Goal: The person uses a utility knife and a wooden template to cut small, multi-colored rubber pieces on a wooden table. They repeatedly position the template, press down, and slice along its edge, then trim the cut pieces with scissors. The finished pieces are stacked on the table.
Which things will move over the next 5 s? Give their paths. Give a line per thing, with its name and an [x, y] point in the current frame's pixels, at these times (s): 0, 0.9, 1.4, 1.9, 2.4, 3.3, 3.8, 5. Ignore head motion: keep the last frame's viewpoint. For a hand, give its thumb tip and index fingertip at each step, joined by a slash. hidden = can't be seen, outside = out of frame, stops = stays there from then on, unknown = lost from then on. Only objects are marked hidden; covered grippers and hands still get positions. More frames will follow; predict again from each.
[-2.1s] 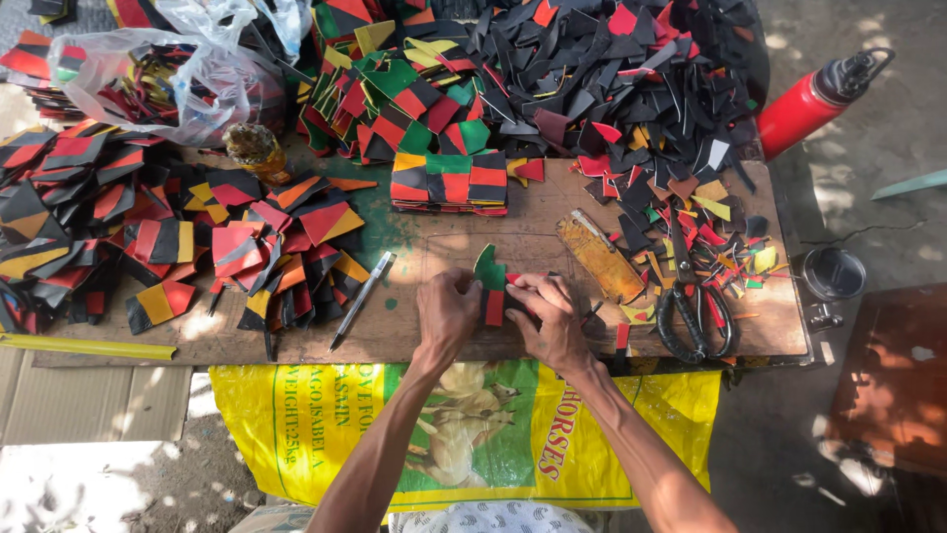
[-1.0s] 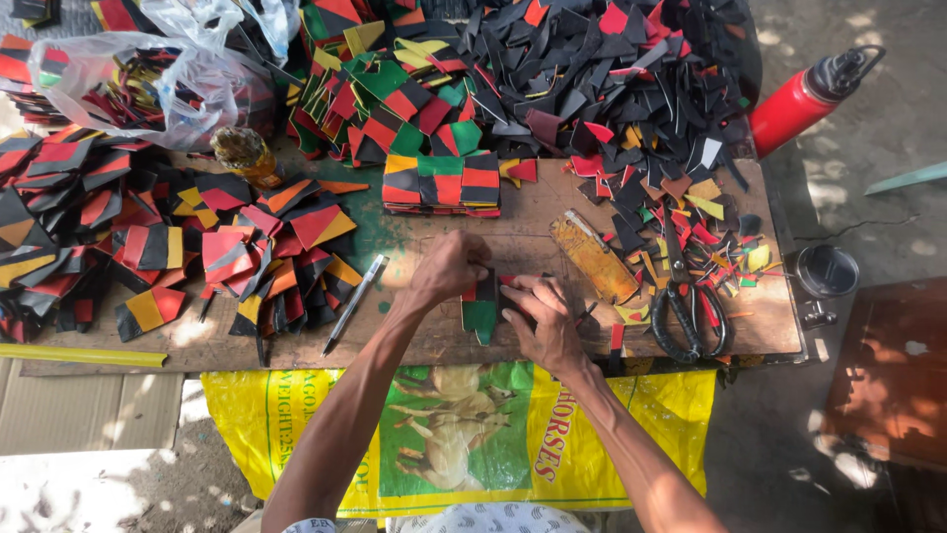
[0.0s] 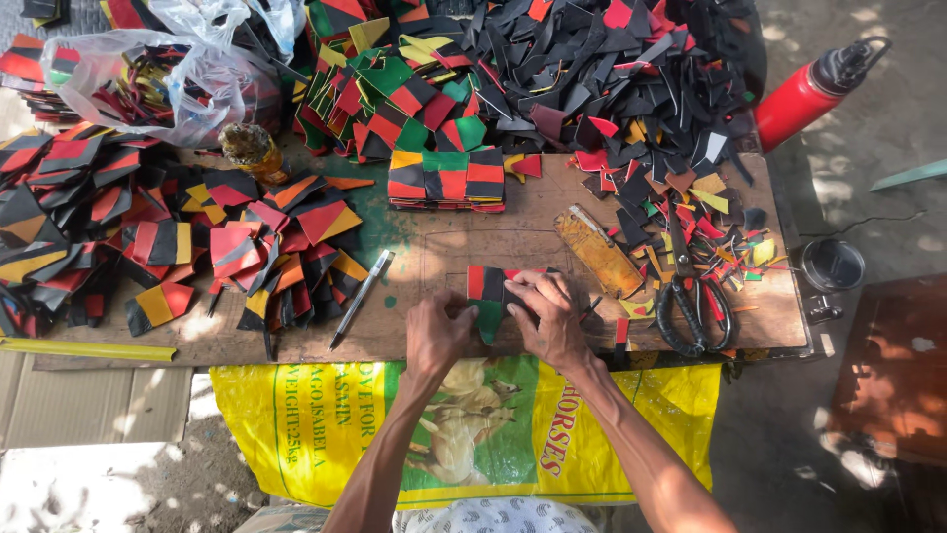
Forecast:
green, red and black rubber piece: [485, 302] [485, 303] [485, 303] [484, 301] [487, 299] [506, 311] stops
black rubber piece with red triangle: [516, 283] [533, 293] [533, 293] [533, 293] [533, 293] [554, 261] [555, 261] [588, 255]
black-handled scissors: [688, 284] [688, 284] [688, 284] [688, 284] [688, 291] [705, 381] [614, 371] [607, 355]
left hand: [473, 308]/[465, 301] [466, 310]/[461, 303] [464, 306]/[460, 300] [460, 303]/[461, 301] [460, 302]/[462, 300] [553, 278]/[511, 217] [568, 271]/[553, 245] [611, 266]/[584, 238]
right hand: [513, 308]/[510, 285] [586, 301]/[577, 286] [585, 301]/[576, 286] [583, 302]/[576, 285] [690, 334]/[704, 310] [659, 420]/[663, 394] [569, 386]/[576, 389] [574, 361]/[589, 329]

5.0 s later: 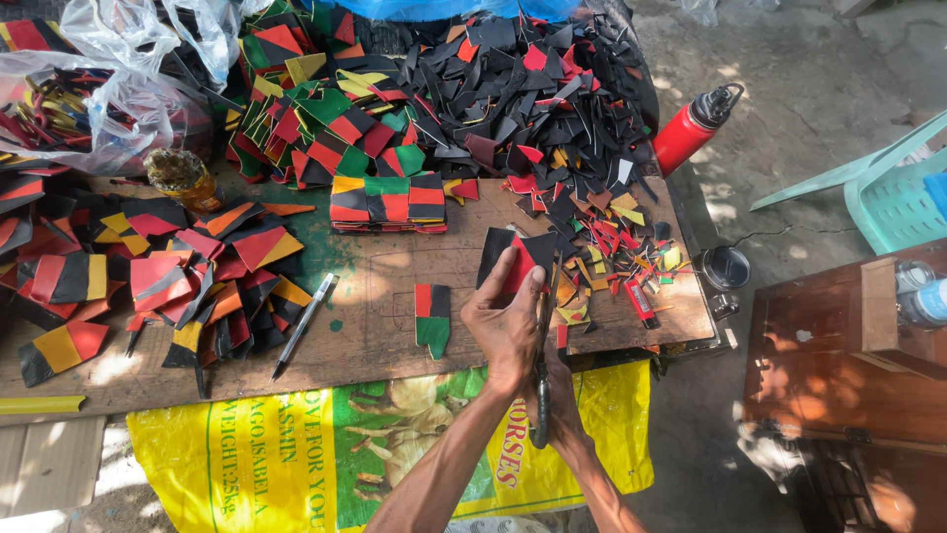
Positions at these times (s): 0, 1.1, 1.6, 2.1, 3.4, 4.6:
black rubber piece with red triangle: [516, 262] [529, 268] [531, 268] [536, 272] [553, 286] [483, 312]
black-handled scissors: [543, 355] [550, 359] [552, 359] [555, 361] [562, 358] [592, 306]
left hand: [537, 270]/[512, 247] [548, 273]/[522, 251] [551, 275]/[527, 255] [555, 277]/[533, 255] [569, 296]/[547, 275] [451, 283]/[448, 248]
right hand: [514, 367]/[525, 336] [525, 369]/[528, 358] [526, 367]/[530, 367] [530, 367]/[534, 372] [537, 361]/[538, 369] [586, 333]/[599, 311]

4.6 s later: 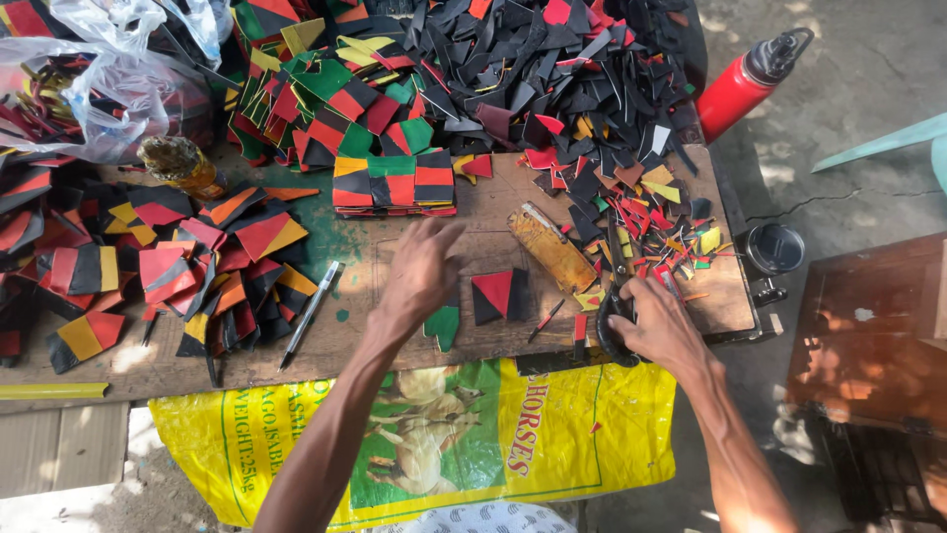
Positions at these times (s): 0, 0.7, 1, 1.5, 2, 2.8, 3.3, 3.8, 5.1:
green, red and black rubber piece: [442, 320] [430, 318] [423, 322] [432, 326] [438, 322] [427, 319] [425, 314] [443, 310] [441, 308]
black rubber piece with red triangle: [500, 295] [484, 295] [470, 294] [476, 294] [482, 294] [487, 292] [473, 291] [469, 289] [466, 292]
left hand: [466, 263]/[464, 226] [420, 294]/[415, 298] [414, 302]/[418, 305] [421, 303]/[427, 311] [426, 302]/[432, 307] [417, 303]/[423, 299] [419, 317]/[415, 286] [434, 314]/[433, 279] [383, 319]/[380, 304]
right hand: [611, 320]/[627, 297] [499, 323]/[510, 279] [537, 292]/[533, 269] [532, 304]/[518, 284] [533, 304]/[525, 278] [534, 303]/[530, 283] [470, 304]/[464, 285] [473, 303]/[463, 284] [463, 308]/[460, 288]

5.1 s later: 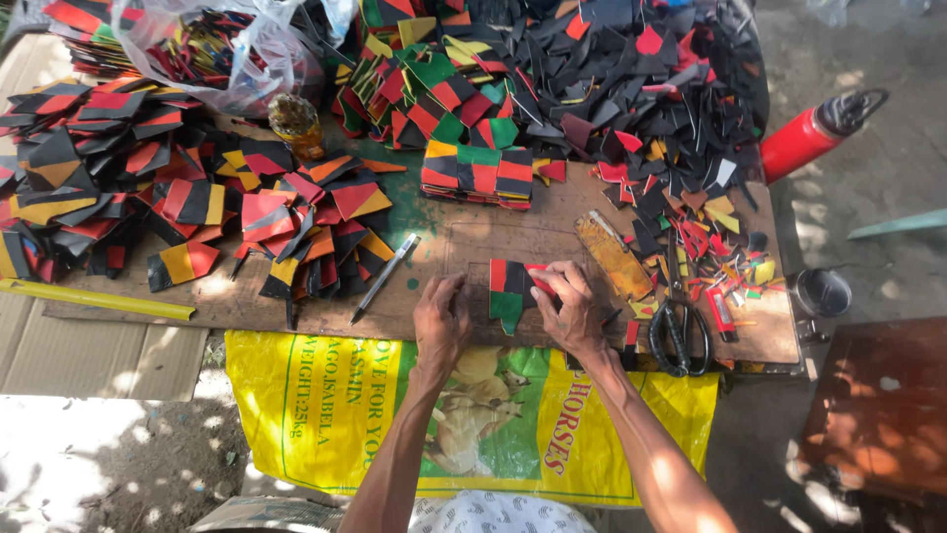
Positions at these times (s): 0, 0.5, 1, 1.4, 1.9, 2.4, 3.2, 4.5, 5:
green, red and black rubber piece: [506, 295] [506, 295] [511, 299] [511, 297] [511, 279] stops
left hand: [463, 290]/[463, 276] [460, 285]/[466, 272] [492, 293]/[496, 283] [492, 294]/[496, 284] [493, 298]/[497, 270] [504, 258]/[509, 243] [488, 248]/[486, 227] [498, 286]/[493, 279] [501, 290]/[493, 278]

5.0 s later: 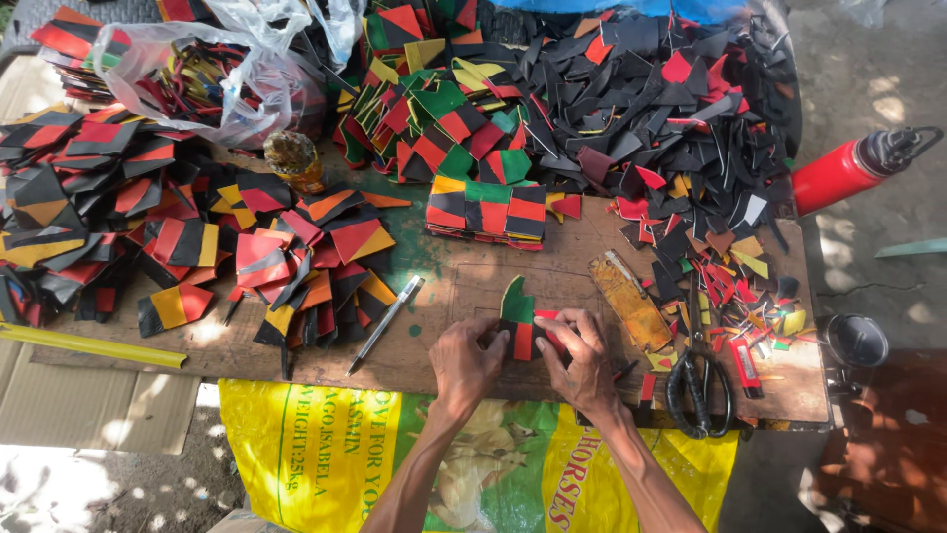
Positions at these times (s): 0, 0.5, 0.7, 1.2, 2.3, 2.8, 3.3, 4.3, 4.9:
left hand: [505, 333]/[497, 319] [503, 341]/[496, 318] [503, 346]/[500, 322] [494, 343]/[491, 323] [502, 346]/[499, 330] [412, 221]/[403, 200] [468, 123]/[442, 84] [364, 79]/[365, 49] [426, 37]/[415, 5]

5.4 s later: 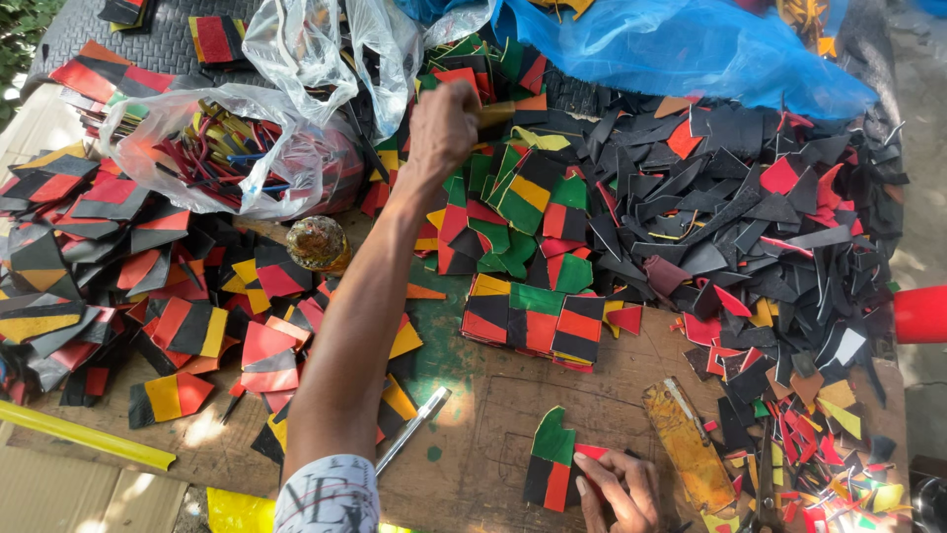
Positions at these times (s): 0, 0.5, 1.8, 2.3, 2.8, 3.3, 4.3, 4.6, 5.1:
black rubber piece with red triangle: [589, 459] [590, 459] [592, 470] [593, 465] [599, 467] [600, 468] [600, 468] [601, 478] [601, 478]
small yellow, black and green rubber piece: hidden hidden [544, 206] [508, 419] [524, 452] [528, 455] [488, 426] [476, 417] [476, 417]
left hand: [468, 113]/[468, 102] [483, 91]/[486, 89] [529, 209]/[535, 193] [498, 431]/[503, 411] [508, 439]/[510, 414] [517, 452]/[514, 416] [519, 429]/[513, 400] [559, 419]/[551, 407] [573, 429]/[563, 402]

